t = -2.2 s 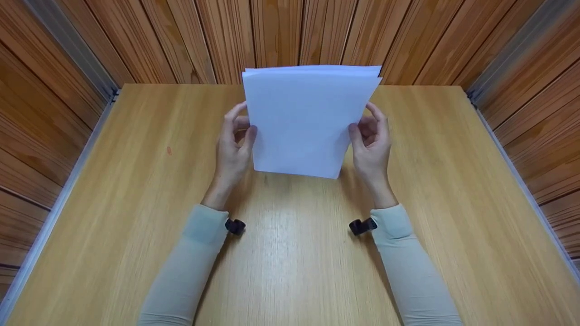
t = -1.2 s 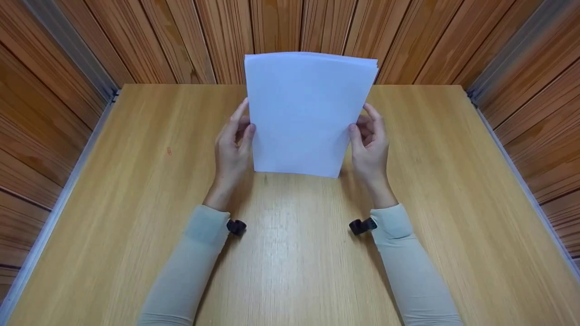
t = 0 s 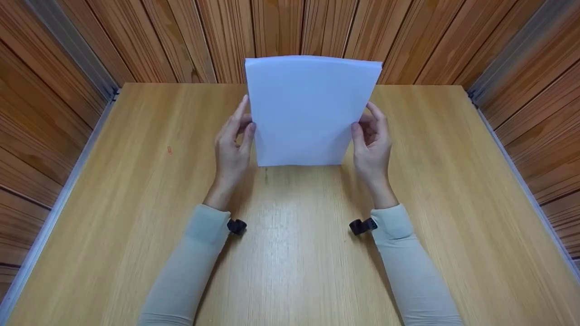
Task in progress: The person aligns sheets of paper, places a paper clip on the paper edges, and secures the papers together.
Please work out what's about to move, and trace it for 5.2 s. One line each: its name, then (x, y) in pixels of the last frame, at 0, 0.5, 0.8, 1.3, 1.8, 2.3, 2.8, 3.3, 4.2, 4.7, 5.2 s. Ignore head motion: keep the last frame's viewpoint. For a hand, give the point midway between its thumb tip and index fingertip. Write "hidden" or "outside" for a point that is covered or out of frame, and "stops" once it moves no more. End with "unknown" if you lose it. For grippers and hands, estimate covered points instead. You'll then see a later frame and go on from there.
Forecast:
right hand: (363, 115) (363, 115) (363, 116) (364, 114) (365, 115) (364, 114) (365, 114) (366, 115) (366, 114) (368, 108) (375, 94)

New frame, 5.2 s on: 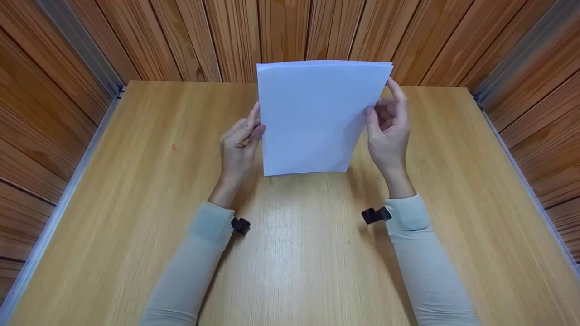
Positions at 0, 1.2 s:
right hand: (381, 94) (377, 64)

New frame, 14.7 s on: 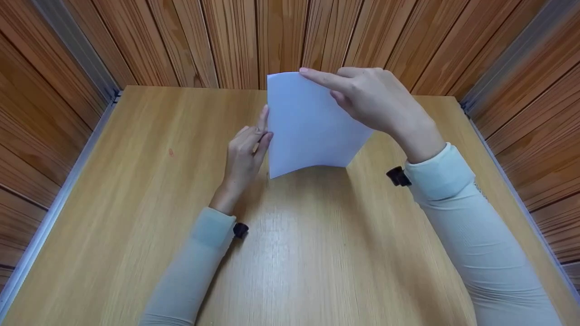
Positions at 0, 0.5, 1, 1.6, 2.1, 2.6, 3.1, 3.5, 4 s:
right hand: (323, 84) (327, 83) (333, 83) (338, 82) (342, 82) (346, 84) (350, 86) (353, 85) (357, 85)

